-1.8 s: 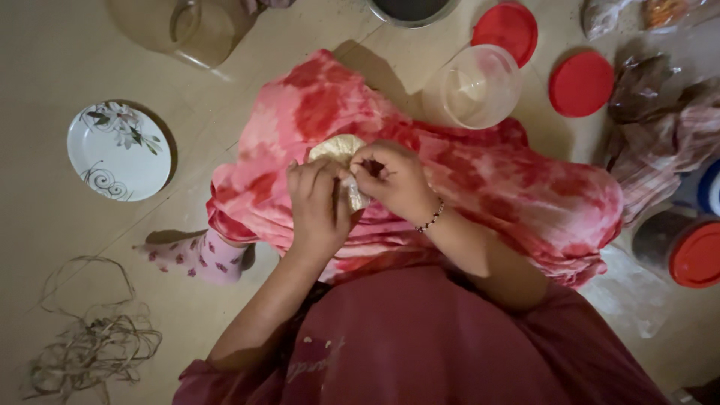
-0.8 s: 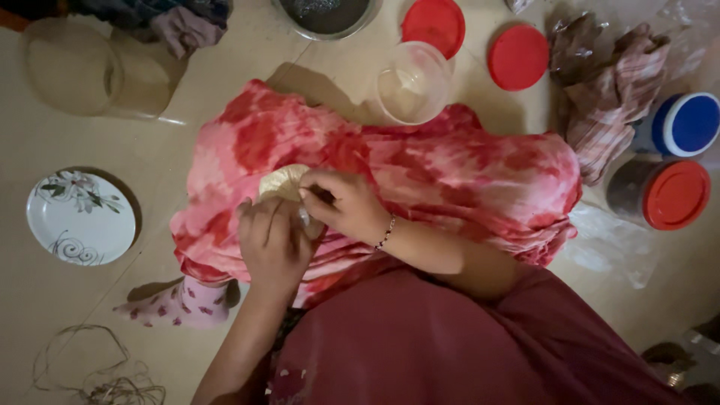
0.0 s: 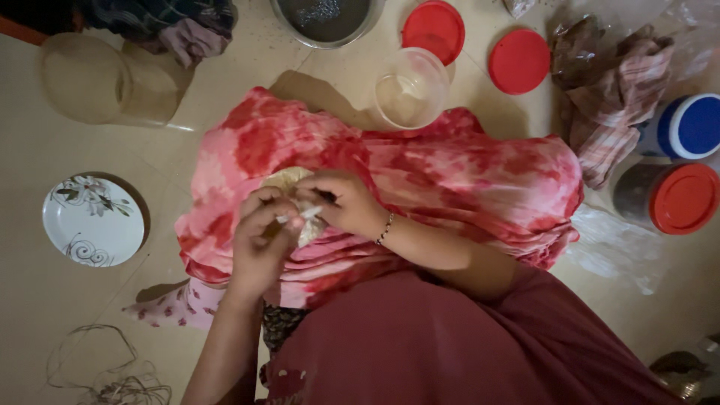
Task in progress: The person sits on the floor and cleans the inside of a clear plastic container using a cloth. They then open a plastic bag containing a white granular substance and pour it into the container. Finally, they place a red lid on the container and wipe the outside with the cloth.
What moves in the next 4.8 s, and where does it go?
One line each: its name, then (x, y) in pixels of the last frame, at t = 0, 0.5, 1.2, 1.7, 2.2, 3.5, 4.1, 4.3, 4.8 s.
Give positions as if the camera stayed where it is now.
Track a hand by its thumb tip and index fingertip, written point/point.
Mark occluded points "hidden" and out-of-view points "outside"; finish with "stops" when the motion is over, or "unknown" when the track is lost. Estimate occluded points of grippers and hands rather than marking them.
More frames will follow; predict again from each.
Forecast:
small plastic bag: (295, 197) (286, 199) (289, 205) (281, 208) (288, 196) (280, 202) (284, 194) (281, 194) (301, 199)
left hand: (300, 222)/(297, 214) (280, 227)/(279, 208) (274, 231)/(266, 204) (261, 216)/(250, 203) (273, 212)/(260, 208) (276, 223)/(269, 215) (242, 220)/(230, 211) (261, 239)/(247, 209) (271, 173)/(272, 151)
right hand: (304, 201)/(296, 190) (305, 212)/(295, 198) (313, 206)/(311, 199) (308, 202)/(311, 197) (331, 181)/(331, 184) (297, 231)/(297, 199) (342, 170)/(335, 164) (317, 195)/(315, 170) (343, 171)/(330, 168)

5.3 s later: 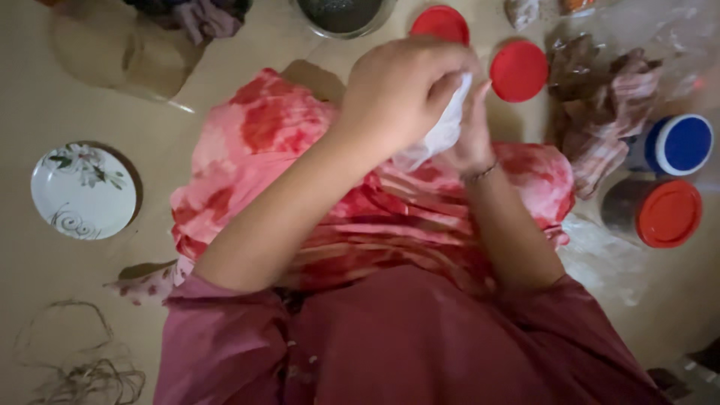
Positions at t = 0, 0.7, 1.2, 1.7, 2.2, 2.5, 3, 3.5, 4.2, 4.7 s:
small plastic bag: (441, 126) (500, 66) (489, 60) (489, 64) (475, 64) (451, 60) (437, 57) (438, 62) (460, 72) (461, 61)
left hand: (459, 77)/(470, 68) (490, 36)/(495, 24) (442, 48)/(448, 33) (436, 52)/(438, 37) (406, 60)/(409, 43) (378, 63)/(384, 50) (409, 57)/(408, 33) (401, 56)/(402, 28) (462, 40)/(467, 32) (464, 23)/(465, 14)
right hand: (490, 81)/(435, 61) (552, 57)/(529, 40) (550, 53)/(538, 39) (554, 56)/(539, 51) (541, 44)/(526, 38) (506, 32)/(505, 54) (473, 38)/(470, 19) (478, 77)/(474, 64) (480, 83)/(482, 58) (457, 99)/(461, 79)

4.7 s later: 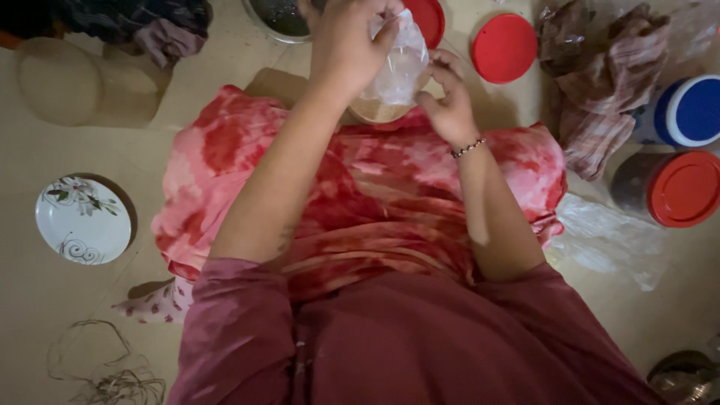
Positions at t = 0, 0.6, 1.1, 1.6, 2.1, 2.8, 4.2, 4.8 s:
small plastic bag: (402, 62) (394, 63) (390, 64) (376, 60) (367, 78) (392, 54) (386, 37) (454, 21)
clear plastic container: (385, 104) (385, 104) (385, 104) (385, 104) (385, 104) (385, 104) (385, 104) (376, 83)
right hand: (419, 94)/(420, 72) (441, 70)/(438, 64) (426, 76)/(426, 64) (411, 82)/(418, 67) (424, 76)/(427, 66) (413, 37)/(412, 34) (429, 36)/(423, 49) (475, 39)/(475, 35)

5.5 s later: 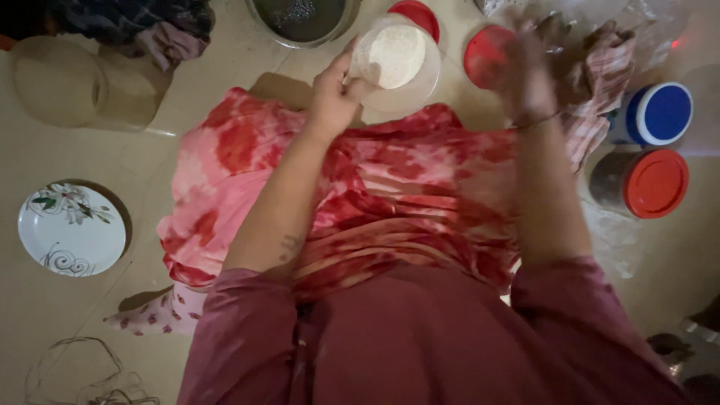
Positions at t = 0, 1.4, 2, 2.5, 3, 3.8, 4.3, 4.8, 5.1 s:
clear plastic container: (395, 64) (295, 33) (318, 25) (340, 31) (337, 30) (329, 33) (332, 33) (341, 36) (362, 46)
red lid: (488, 56) (488, 56) (471, 51) (483, 53) (492, 58) (492, 58) (489, 58) (458, 44) (391, 83)
red lid: (417, 20) (417, 20) (417, 20) (417, 20) (426, 26) (392, 92) (415, 10) stops
left hand: (364, 79)/(358, 40) (233, 58)/(286, 19) (241, 40)/(285, 13) (257, 44)/(302, 24) (251, 42)/(299, 19) (245, 44)/(292, 17) (243, 42)/(294, 17) (257, 43)/(303, 25) (268, 43)/(303, 18)
right hand: (533, 31)/(512, 16) (444, 76)/(451, 51) (462, 61)/(472, 50) (454, 66)/(505, 44) (437, 35)/(438, 30) (394, 107)/(413, 57) (447, 44)/(496, 15) (435, 66)/(485, 40) (454, 32)/(415, 32)

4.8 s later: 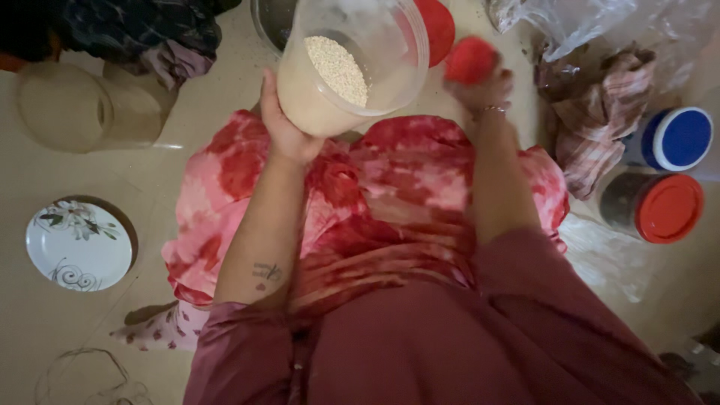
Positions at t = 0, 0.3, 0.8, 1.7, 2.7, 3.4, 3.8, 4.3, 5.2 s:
clear plastic container: (349, 63) (369, 74) (512, 51) (537, 63) stops
red lid: (470, 62) (400, 109) (400, 109) (399, 106) (443, 81) (405, 96) (381, 104) (334, 70) (333, 75)
steel bowl: (273, 20) (273, 20) (273, 20) (296, 34) (359, 86) (382, 126) (378, 153) stops
steel wool scrubber: hidden hidden (303, 27) (303, 27) (303, 27) hidden hidden (388, 115) (419, 96)
left hand: (264, 72)/(311, 51) (274, 75)/(311, 45) (346, 87)/(346, 73) (297, 54)/(250, 47) (331, 100)/(315, 65) (352, 118)/(342, 83) (353, 103)/(342, 82) (322, 82)/(302, 62) (322, 83)/(302, 64)
right hand: (447, 83)/(499, 56) (466, 60)/(426, 57) (528, 71)/(535, 55) (390, 140)/(414, 87) (428, 96)/(454, 66) (388, 125)/(407, 79) (375, 139)/(392, 89) (384, 132)/(382, 102) (406, 87)/(411, 89)

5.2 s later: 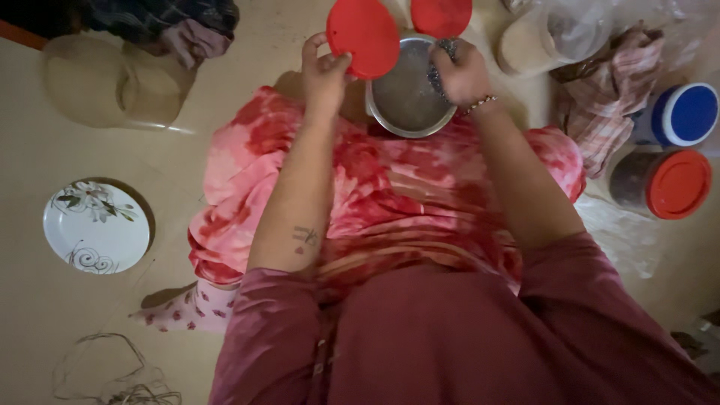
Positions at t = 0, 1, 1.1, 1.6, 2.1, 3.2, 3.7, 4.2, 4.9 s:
red lid: (363, 36) (383, 115) (380, 100) (398, 71) (404, 68) (412, 85) (412, 71) (404, 87) (398, 88)
steel wool scrubber: (440, 65) (390, 72) (397, 71) (407, 91) (392, 112) (442, 67) (428, 108) (422, 84) (441, 69)
left hand: (346, 55)/(327, 36) (359, 60)/(374, 53) (358, 57)/(371, 49) (365, 57)/(372, 48) (361, 55)/(380, 52) (387, 61)/(404, 64) (386, 45)/(389, 78) (377, 52)/(400, 46) (365, 50)/(381, 53)
right hand: (432, 49)/(435, 54) (376, 62)/(381, 51) (384, 50)/(387, 41) (389, 79)/(393, 67) (386, 113)/(396, 110) (432, 49)/(438, 50) (422, 80)/(426, 79) (409, 67)/(413, 58) (434, 50)/(438, 44)

